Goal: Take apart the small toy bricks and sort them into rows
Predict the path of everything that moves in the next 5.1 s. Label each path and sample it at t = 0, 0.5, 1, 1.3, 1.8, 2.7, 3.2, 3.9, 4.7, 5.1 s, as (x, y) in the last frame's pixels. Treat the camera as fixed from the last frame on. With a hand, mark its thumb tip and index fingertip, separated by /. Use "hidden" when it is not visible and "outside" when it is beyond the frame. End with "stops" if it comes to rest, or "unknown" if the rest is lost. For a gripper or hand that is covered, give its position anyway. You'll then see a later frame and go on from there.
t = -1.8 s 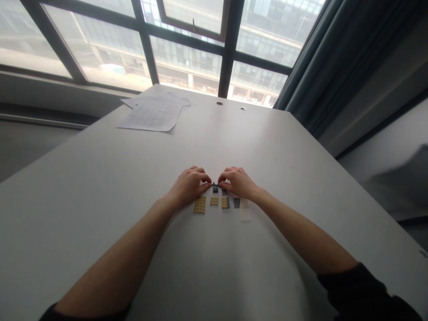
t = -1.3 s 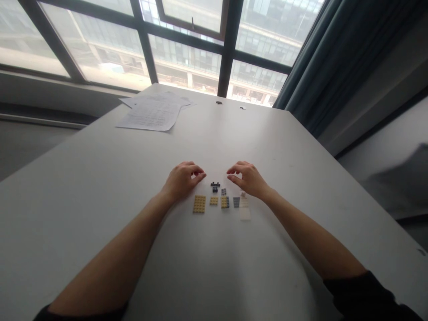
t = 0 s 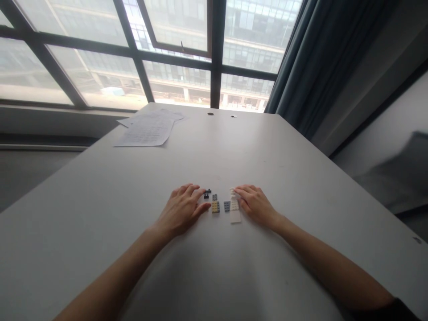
long black brick: (207, 191) (211, 189) (215, 188) hidden hidden (274, 189) stops
small grey brick: (215, 197) (215, 197) (215, 197) (215, 197) (215, 197) (215, 197) (215, 197) (215, 197) (215, 197) (233, 199)
white curved brick: (233, 191) (233, 190) (239, 187) (270, 184) (283, 187) stops
small white brick: (233, 197) (233, 197) (233, 197) (233, 197) (233, 197) (233, 197) (233, 197) (286, 196) stops
left hand: (209, 203)/(206, 191) (224, 204)/(212, 195) (234, 201)/(218, 194) (262, 198)/(243, 190) (300, 208)/(279, 189) (219, 206)/(208, 193) (217, 203)/(210, 193) (294, 222)/(279, 198) (204, 189)/(203, 183) (184, 189)/(184, 185)
right hand: (240, 198)/(232, 191) (240, 198)/(231, 192) (246, 195)/(238, 190) (277, 192)/(267, 187) (290, 195)/(282, 190) (262, 203)/(254, 196) (234, 193)/(230, 194) (290, 195)/(288, 196) (258, 200)/(253, 195) (210, 207)/(213, 202)

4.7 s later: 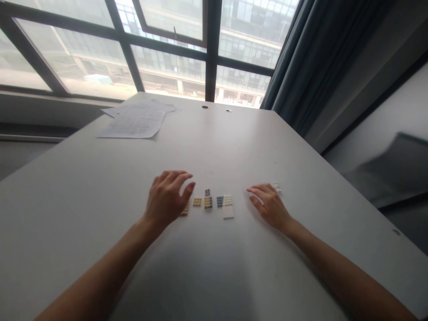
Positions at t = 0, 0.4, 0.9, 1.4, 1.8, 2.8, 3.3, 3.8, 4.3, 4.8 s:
small grey brick: (207, 192) (226, 194) (247, 196) (270, 198) stops
grey and white studded plate: (224, 202) (224, 202) (224, 202) (224, 202) (224, 202) (284, 208) (282, 198) stops
left hand: (195, 184)/(195, 178) (174, 184)/(175, 180) (178, 187)/(178, 183) (178, 187)/(177, 183) (178, 187)/(178, 183) (179, 189)/(179, 184) (180, 190)/(180, 185) (188, 204)/(190, 185) (190, 245)/(199, 205) (241, 279)/(239, 223)
right hand: (251, 196)/(246, 191) (202, 203)/(205, 197) (260, 212)/(255, 199) (274, 211)/(270, 199) (242, 220)/(243, 201) (281, 231)/(279, 212) (280, 216)/(277, 200) (258, 225)/(257, 204) (220, 250)/(222, 212) (267, 259)/(264, 220)

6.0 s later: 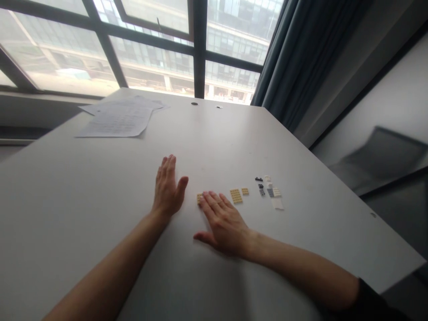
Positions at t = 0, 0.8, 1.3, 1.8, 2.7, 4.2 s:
large tan plate: (236, 196) (236, 196) (236, 196) (236, 196) (236, 196) (135, 205)
tan and grey brick: (200, 199) (252, 193) (253, 190) (253, 190) (253, 190) hidden
grey and white studded plate: (274, 193) (274, 193) (274, 193) (274, 193) (274, 193) (126, 191)
smooth white tile: (278, 203) (278, 203) (278, 203) (278, 203) (278, 203) (146, 202)
right hand: (194, 239)/(201, 200) (246, 228)/(251, 192) (262, 205)/(267, 181) (273, 235)/(270, 169) (234, 254)/(225, 216) (140, 222)/(143, 183)

